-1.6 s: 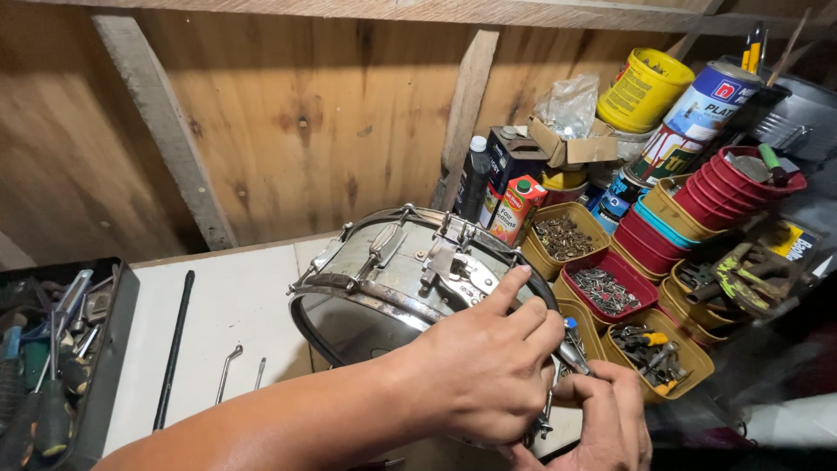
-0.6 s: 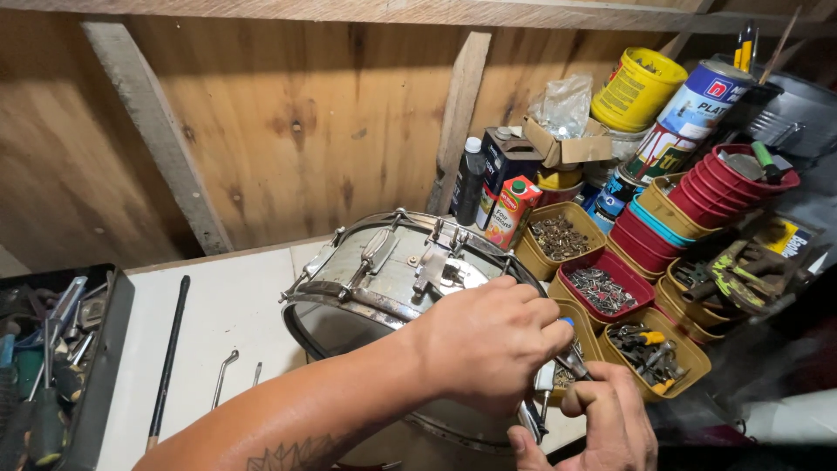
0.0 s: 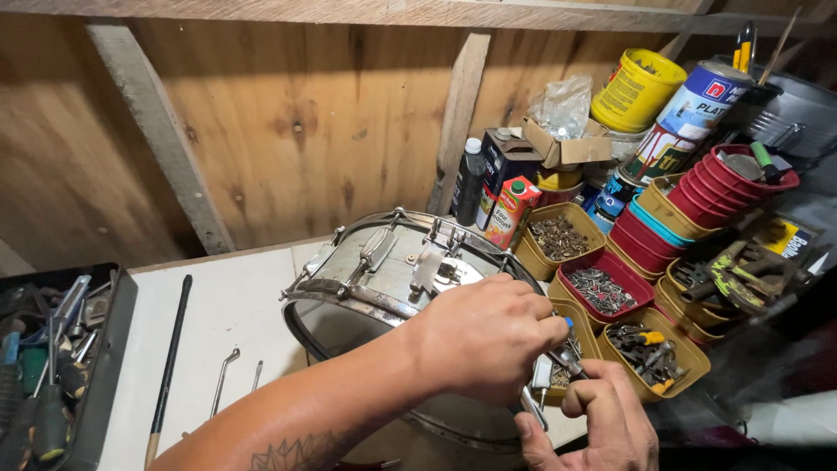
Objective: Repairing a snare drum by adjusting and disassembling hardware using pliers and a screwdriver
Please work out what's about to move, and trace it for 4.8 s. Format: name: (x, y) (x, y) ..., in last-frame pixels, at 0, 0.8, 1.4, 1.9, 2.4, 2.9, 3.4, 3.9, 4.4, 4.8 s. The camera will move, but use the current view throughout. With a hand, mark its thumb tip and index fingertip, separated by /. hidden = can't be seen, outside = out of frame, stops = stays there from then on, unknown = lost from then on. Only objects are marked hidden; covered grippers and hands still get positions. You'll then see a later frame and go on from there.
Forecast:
chrome snare drum: (413, 311) (415, 314) (463, 334) (491, 335) (481, 339) (465, 346) (461, 348) (448, 348) (442, 345) (451, 345)
silver locking pliers: (471, 283) (471, 284) (492, 323) (502, 332) (490, 332) (483, 326) stops
red-handled pliers: hidden hidden (322, 452) (322, 452) (322, 452) (322, 452) (330, 405) (295, 405) (204, 430) (207, 300)
left hand: (527, 363)/(539, 342) (535, 357)/(537, 346) (421, 288)/(442, 259) (412, 284)/(401, 303) (309, 329)/(300, 328) outside/(285, 466) (330, 435)/(331, 427) (298, 417)/(289, 415) (153, 405)/(225, 400) (252, 311)/(249, 273)
right hand: (523, 406)/(570, 418) (542, 396)/(577, 423) (540, 400)/(569, 348) (542, 414)/(575, 354) (527, 419)/(561, 371) (513, 425)/(553, 366) (510, 426)/(538, 369) (510, 421)/(531, 359) (512, 410)/(532, 352) (511, 413)/(530, 356)

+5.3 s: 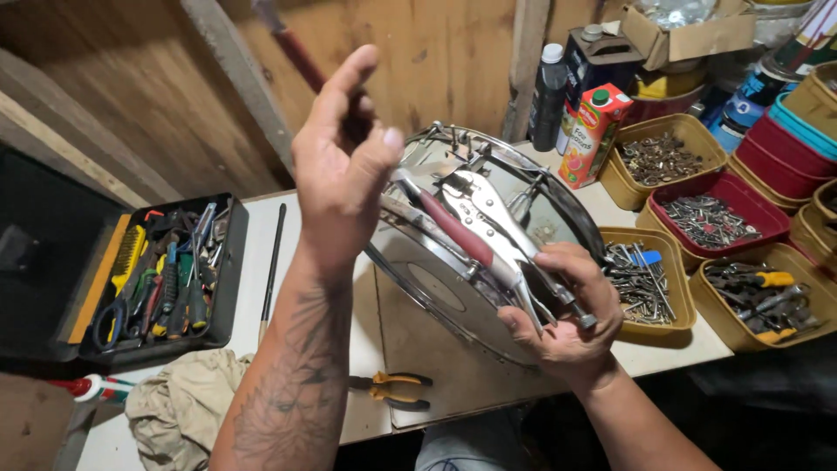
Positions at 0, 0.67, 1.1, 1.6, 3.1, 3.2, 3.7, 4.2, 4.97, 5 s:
silver locking pliers: (500, 232) (502, 239) (505, 251) (497, 245) stops
red-handled pliers: (379, 157) (368, 157) (467, 217) (428, 190) (359, 106) (369, 104) (373, 97) (363, 102) stops
left hand: (390, 135)/(369, 55) (370, 120)/(336, 84) (487, 257)/(482, 190) (419, 166)/(428, 166) (400, 67)/(381, 61) (409, 69)/(387, 61) (407, 79)/(347, 13) (396, 80)/(300, 29) (390, 74)/(365, 84) (392, 77)/(366, 85)
right hand: (508, 313)/(542, 261) (506, 311)/(539, 261) (500, 312)/(532, 260) (500, 325)/(538, 258) (443, 115)/(435, 118) stops

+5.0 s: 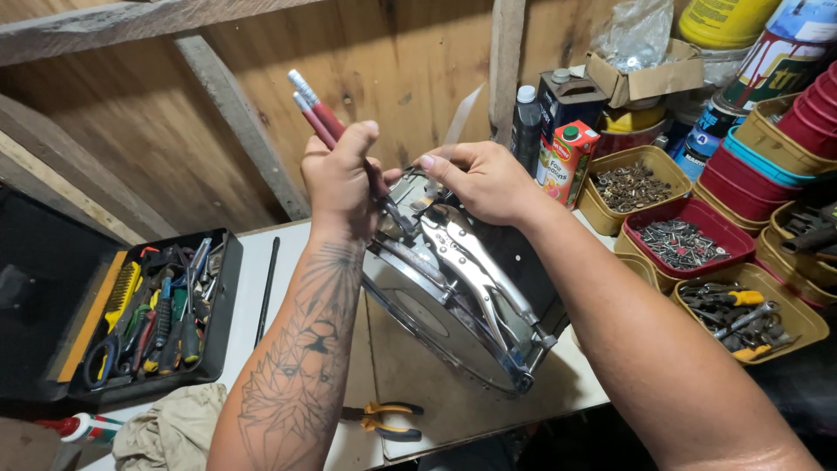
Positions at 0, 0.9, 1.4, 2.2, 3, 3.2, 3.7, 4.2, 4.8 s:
red-handled pliers: (348, 152) (352, 147) (390, 173) (357, 147) (354, 155) (374, 148) (350, 149) (419, 201) (355, 156)
left hand: (374, 125)/(352, 131) (390, 127)/(352, 116) (432, 171)/(390, 148) (391, 144)/(356, 133) (376, 129)/(357, 141) (403, 153)/(374, 137) (379, 118)/(356, 133) (441, 175)/(411, 161) (380, 127)/(361, 135)

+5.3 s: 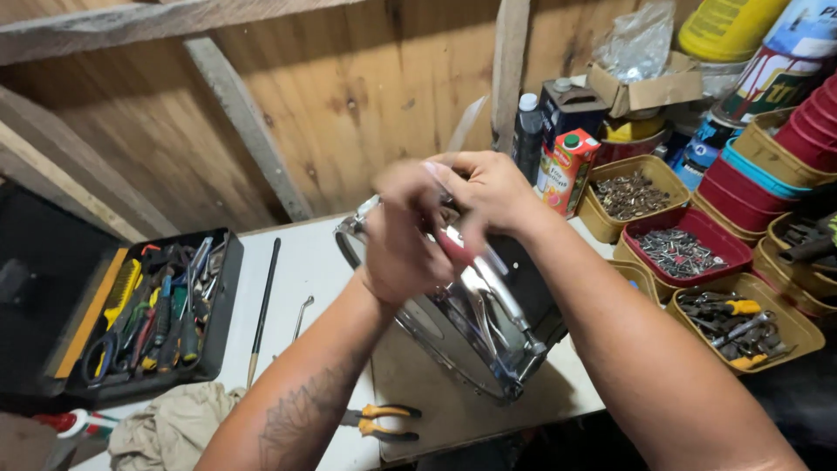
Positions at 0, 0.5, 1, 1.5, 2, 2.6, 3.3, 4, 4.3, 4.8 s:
chrome snare drum: (455, 285) (443, 279) stops
red-handled pliers: (442, 229) (356, 153) (393, 152) (365, 142) (353, 143) (402, 168) (353, 146) (354, 151) (366, 140) (358, 143)
left hand: (480, 209)/(436, 175) (379, 133)/(364, 136) (433, 166)/(387, 117) (386, 129)/(369, 134) (385, 121)/(353, 119) (424, 157)/(388, 129) (376, 135)/(361, 134) (375, 120)/(359, 134) (405, 149)/(373, 133) (385, 120)/(354, 121)
right hand: (430, 170)/(419, 167) (423, 170)/(413, 167) (435, 176)/(424, 179) (422, 169)/(412, 171) (420, 167)/(411, 170) (430, 177)/(423, 187) (415, 166)/(407, 164) stops

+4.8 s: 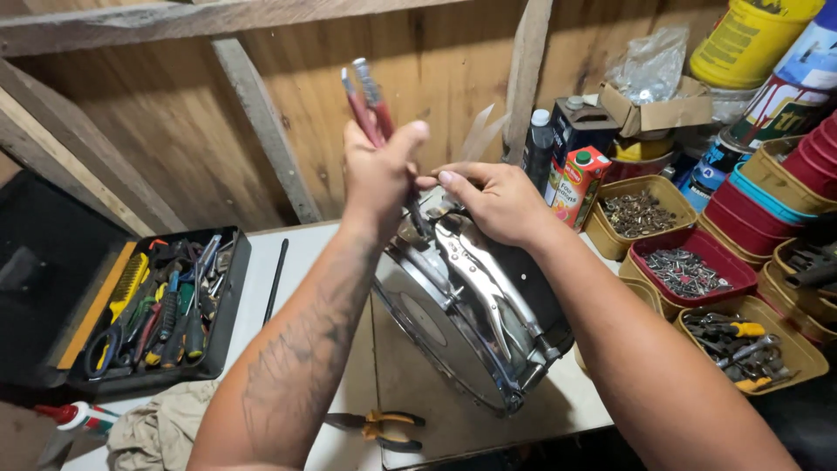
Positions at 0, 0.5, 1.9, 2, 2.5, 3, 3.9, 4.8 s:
red-handled pliers: (387, 147) (452, 206) (380, 155) (395, 140) (379, 150) (469, 237) (456, 214) (453, 213)
left hand: (416, 126)/(383, 125) (462, 188)/(439, 149) (410, 135)/(391, 139) (428, 146)/(401, 127) (409, 120)/(389, 130) (495, 225)/(462, 189) (474, 211)/(441, 161) (473, 199)/(442, 172)

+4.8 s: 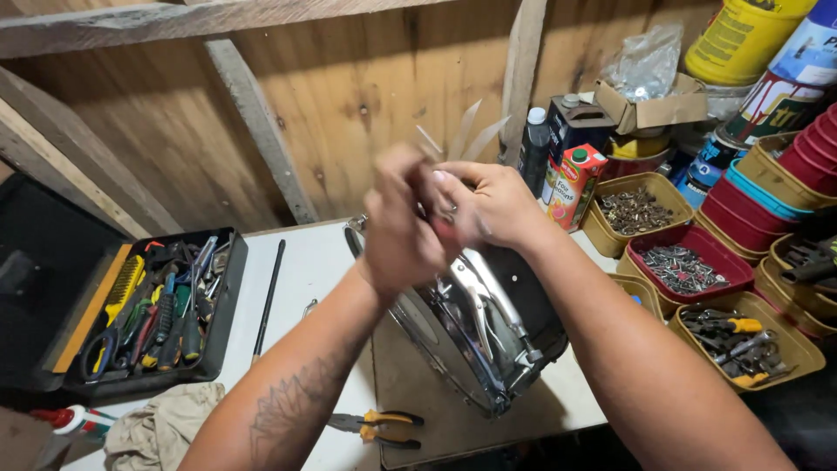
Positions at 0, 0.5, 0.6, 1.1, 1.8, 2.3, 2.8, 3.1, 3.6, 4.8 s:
red-handled pliers: (442, 212) (372, 147) (372, 145) (373, 140) (364, 145) (377, 139) (367, 160) (373, 160) (443, 180) (387, 139)
left hand: (461, 197)/(430, 171) (398, 130)/(386, 142) (400, 121)/(382, 136) (403, 141)/(383, 135) (400, 126)/(369, 138) (394, 139)/(374, 125) (393, 128)/(381, 145) (400, 146)/(384, 151) (457, 182)/(431, 144) (414, 147)/(392, 127)

